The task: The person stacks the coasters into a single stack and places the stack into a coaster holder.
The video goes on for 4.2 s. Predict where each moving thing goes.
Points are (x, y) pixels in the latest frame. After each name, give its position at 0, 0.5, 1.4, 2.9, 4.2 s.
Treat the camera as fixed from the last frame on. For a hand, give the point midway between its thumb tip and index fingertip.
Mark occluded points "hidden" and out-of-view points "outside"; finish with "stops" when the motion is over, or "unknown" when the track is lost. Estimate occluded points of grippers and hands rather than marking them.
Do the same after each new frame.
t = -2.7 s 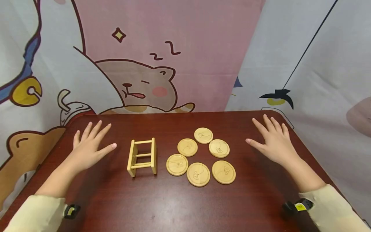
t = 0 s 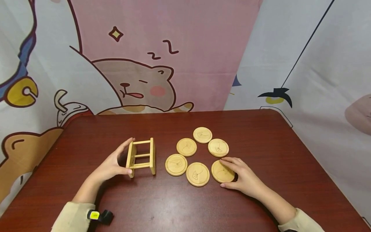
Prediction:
round wooden coaster: (223, 171) (223, 171) (217, 169) (198, 172) (198, 173)
right hand: (224, 173) (224, 174) (219, 171) (200, 175) (206, 167)

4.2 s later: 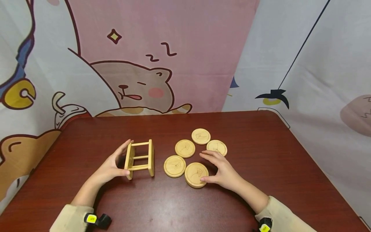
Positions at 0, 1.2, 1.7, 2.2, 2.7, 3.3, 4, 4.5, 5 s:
round wooden coaster: (217, 148) (217, 148) (216, 149) (217, 149) (218, 148) (216, 150) (208, 158) (204, 163) (199, 168)
right hand: (204, 168) (219, 149) (218, 149) (219, 150) (220, 149) (218, 151) (211, 160) (207, 165) (202, 171)

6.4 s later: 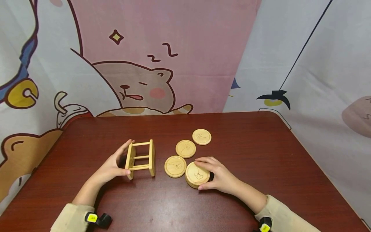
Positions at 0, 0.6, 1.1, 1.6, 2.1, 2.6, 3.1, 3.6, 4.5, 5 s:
round wooden coaster: (202, 137) (202, 137) (202, 137) (202, 137) (202, 137) (202, 137) (201, 136) (202, 137) (202, 138) (203, 145)
right hand: (200, 176) (202, 170) (208, 156) (212, 145) (210, 140) (207, 137) (206, 138) (206, 138) (207, 140) (208, 146)

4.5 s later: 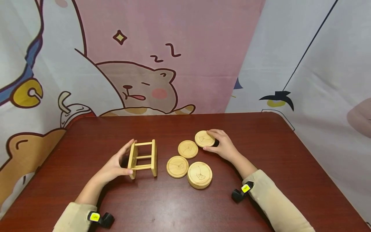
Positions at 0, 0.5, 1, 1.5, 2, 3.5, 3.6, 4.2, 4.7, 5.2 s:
round wooden coaster: (205, 139) (206, 145) (206, 151) (205, 160) (203, 165) (201, 172) stops
right hand: (209, 140) (210, 146) (211, 153) (211, 162) (209, 168) (206, 176) (205, 176) (200, 168) (188, 164) (177, 165)

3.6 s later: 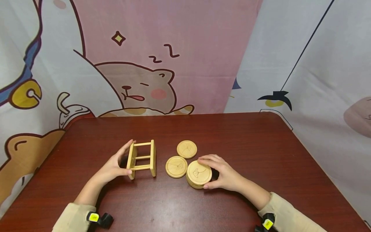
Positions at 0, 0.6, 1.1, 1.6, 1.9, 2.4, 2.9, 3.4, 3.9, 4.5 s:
round wooden coaster: (176, 167) (176, 167) (176, 167) (176, 167) (176, 167) (176, 167) (175, 167) (174, 166) (172, 164) (174, 159)
right hand: (204, 175) (199, 168) (187, 164) (176, 165) (174, 166) (175, 168) (176, 169) (174, 168) (172, 164) (174, 160)

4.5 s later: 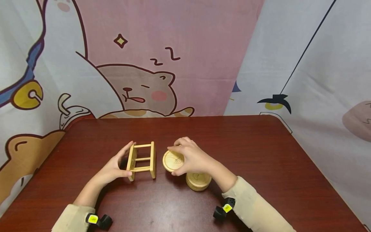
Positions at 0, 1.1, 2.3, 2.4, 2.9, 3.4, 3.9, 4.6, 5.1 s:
round wooden coaster: (174, 160) (193, 167) (199, 173) stops
right hand: (174, 161) (193, 167) (199, 174) (199, 175) (199, 174) (199, 174) (200, 163) (200, 146) (197, 146)

